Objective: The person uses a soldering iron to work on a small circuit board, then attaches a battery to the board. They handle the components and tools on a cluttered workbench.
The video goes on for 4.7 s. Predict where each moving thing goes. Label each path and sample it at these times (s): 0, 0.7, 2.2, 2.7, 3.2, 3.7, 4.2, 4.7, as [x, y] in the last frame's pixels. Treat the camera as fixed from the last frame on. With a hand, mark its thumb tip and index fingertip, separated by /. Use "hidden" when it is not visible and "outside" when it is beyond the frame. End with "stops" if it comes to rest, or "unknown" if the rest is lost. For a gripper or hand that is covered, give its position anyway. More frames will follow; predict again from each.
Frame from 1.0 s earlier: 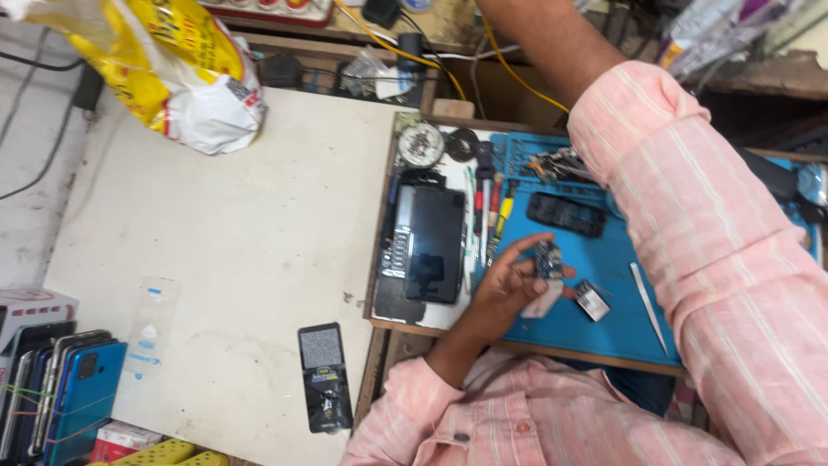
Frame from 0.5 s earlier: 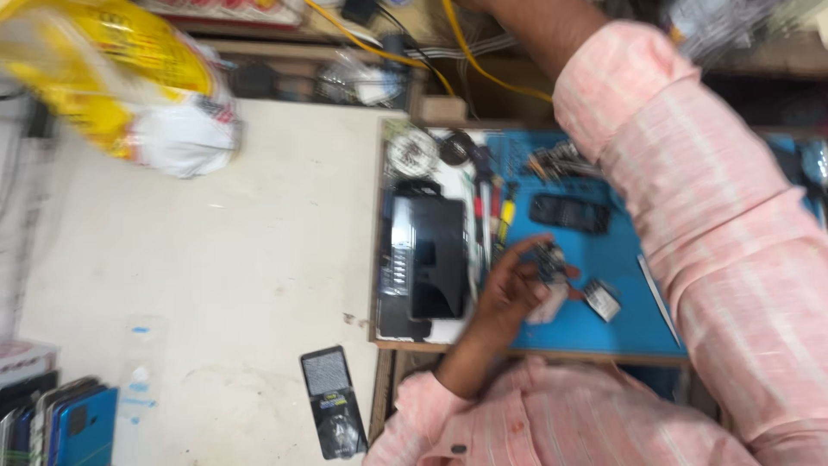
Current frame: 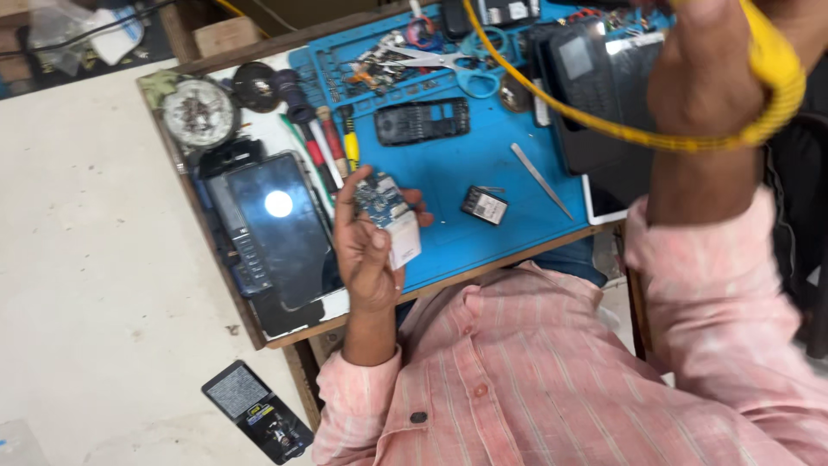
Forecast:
small blue circuit board with white display panel: [392, 220] [409, 209] [414, 183] stops
yellow soldering iron: hidden [665, 151] [499, 212] [488, 211] stops
left hand: [381, 233]/[366, 166] [408, 222]/[384, 161] [413, 199]/[368, 156] [417, 202]/[373, 151] [416, 201]/[375, 153] [415, 199]/[378, 153] [410, 195]/[380, 154] [410, 193]/[378, 153]

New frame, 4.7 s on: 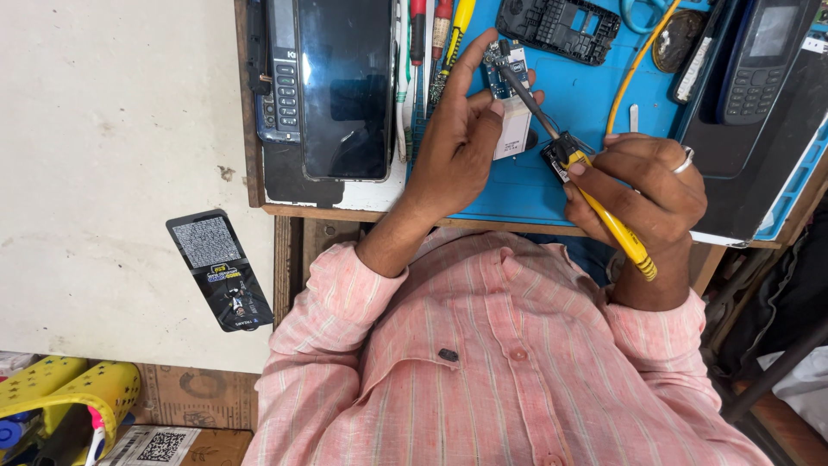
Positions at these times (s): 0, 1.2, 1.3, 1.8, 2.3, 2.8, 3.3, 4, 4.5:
yellow soldering iron: [578, 167] [592, 165] [589, 165] [588, 165] [589, 166] [592, 164] [591, 168] [590, 163] [711, 132]
right hand: [563, 171]/[574, 169] [569, 173]/[587, 170] [564, 171]/[582, 169] [567, 171]/[581, 171] [570, 172]/[584, 171] [574, 170]/[586, 168] [571, 173]/[585, 173] [569, 170]/[583, 167] [682, 171]/[740, 131]

